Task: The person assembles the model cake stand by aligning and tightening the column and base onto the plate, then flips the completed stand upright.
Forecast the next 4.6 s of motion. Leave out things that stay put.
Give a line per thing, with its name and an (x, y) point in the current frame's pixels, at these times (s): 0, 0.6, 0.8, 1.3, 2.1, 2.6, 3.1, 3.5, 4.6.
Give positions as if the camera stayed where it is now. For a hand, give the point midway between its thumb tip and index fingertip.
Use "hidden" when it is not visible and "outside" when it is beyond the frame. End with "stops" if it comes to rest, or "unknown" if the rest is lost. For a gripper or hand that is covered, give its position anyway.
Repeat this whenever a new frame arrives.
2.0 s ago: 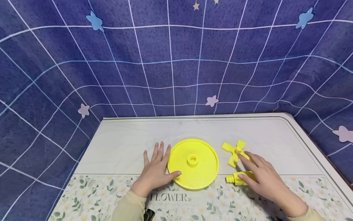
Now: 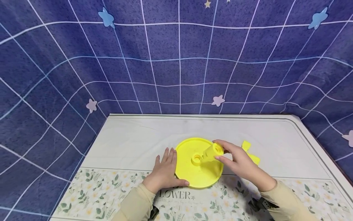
yellow threaded column: (212, 152) (200, 153) stops
right hand: (211, 149) (197, 147) (194, 148) (194, 150) (192, 148) (192, 150) (193, 144) (192, 148) (193, 145)

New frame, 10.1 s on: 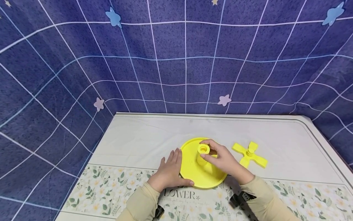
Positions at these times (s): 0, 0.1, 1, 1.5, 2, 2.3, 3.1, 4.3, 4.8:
yellow cross-shaped base: (250, 154) (250, 154) (250, 154) (250, 154) (249, 153) (249, 150) (246, 149) (202, 142) (203, 142)
right hand: (197, 150) (197, 150) (199, 148) (248, 147) (260, 163) (260, 154) (249, 138) (196, 145) (191, 156)

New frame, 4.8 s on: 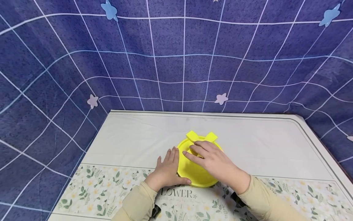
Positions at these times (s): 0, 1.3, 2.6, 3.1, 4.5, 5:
right hand: (189, 155) (214, 144) (216, 141) (214, 142) (212, 150) (213, 140)

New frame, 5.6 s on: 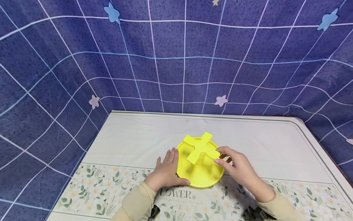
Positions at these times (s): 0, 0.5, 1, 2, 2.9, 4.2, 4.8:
right hand: (211, 156) (202, 160) (209, 154) (213, 155) (212, 161) (215, 164) (218, 162)

